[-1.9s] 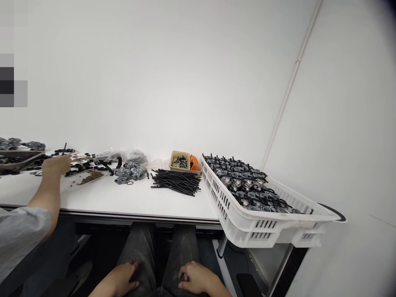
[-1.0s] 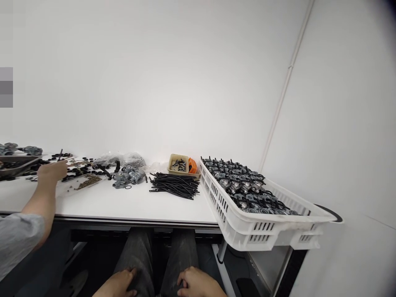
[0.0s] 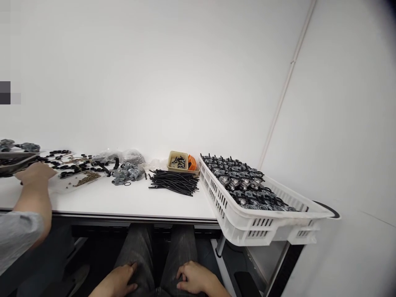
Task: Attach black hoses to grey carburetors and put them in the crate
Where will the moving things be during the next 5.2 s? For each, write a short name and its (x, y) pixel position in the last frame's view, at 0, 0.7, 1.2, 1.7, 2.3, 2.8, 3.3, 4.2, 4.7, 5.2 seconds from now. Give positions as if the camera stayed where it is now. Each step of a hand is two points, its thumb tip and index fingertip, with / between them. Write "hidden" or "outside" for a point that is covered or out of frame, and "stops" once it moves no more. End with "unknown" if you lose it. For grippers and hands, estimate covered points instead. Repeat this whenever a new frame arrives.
grey metal carburetor: (136, 173) (136, 173) (136, 173) (136, 173) (136, 173) (136, 173) (136, 173) (137, 172) (137, 172) (161, 180)

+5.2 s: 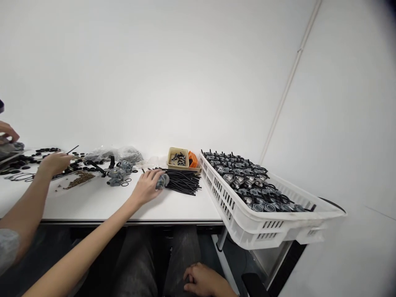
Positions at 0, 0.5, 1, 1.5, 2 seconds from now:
grey metal carburetor: (161, 180) (166, 193) (168, 195) (164, 193) (163, 196)
left hand: (161, 185)/(164, 172) (171, 200)/(170, 183) (171, 204)/(169, 183) (168, 202)/(165, 182) (166, 194)/(159, 178)
right hand: (187, 289)/(183, 280) (189, 283)/(185, 276) (175, 233)/(169, 231) (168, 194)/(168, 184) (171, 189)/(168, 198)

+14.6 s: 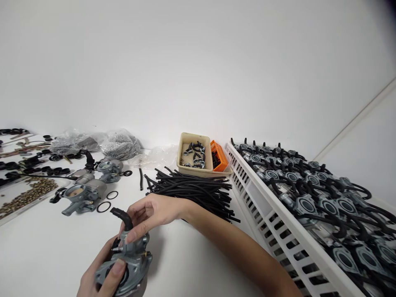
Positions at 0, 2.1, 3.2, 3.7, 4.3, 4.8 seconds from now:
right hand: (128, 246)/(124, 234) (121, 241)/(121, 228) (119, 243)/(113, 240) (130, 241)/(124, 232) (110, 252)/(107, 246) (109, 257)/(109, 246)

